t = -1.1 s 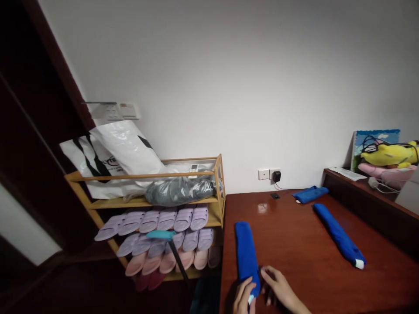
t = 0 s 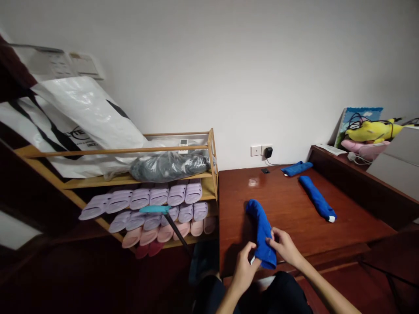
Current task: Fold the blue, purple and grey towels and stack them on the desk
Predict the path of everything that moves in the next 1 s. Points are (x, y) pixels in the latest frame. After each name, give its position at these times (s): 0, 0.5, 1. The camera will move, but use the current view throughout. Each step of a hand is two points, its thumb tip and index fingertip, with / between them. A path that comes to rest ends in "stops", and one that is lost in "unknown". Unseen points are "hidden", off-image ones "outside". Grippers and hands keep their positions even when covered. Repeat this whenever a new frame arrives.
blue towel: (262, 233) (259, 240) (254, 242)
left hand: (260, 256)/(260, 254) (254, 235)/(256, 231) (233, 239)/(237, 226)
right hand: (265, 238)/(272, 242) (258, 243)/(255, 235) (247, 243)/(242, 238)

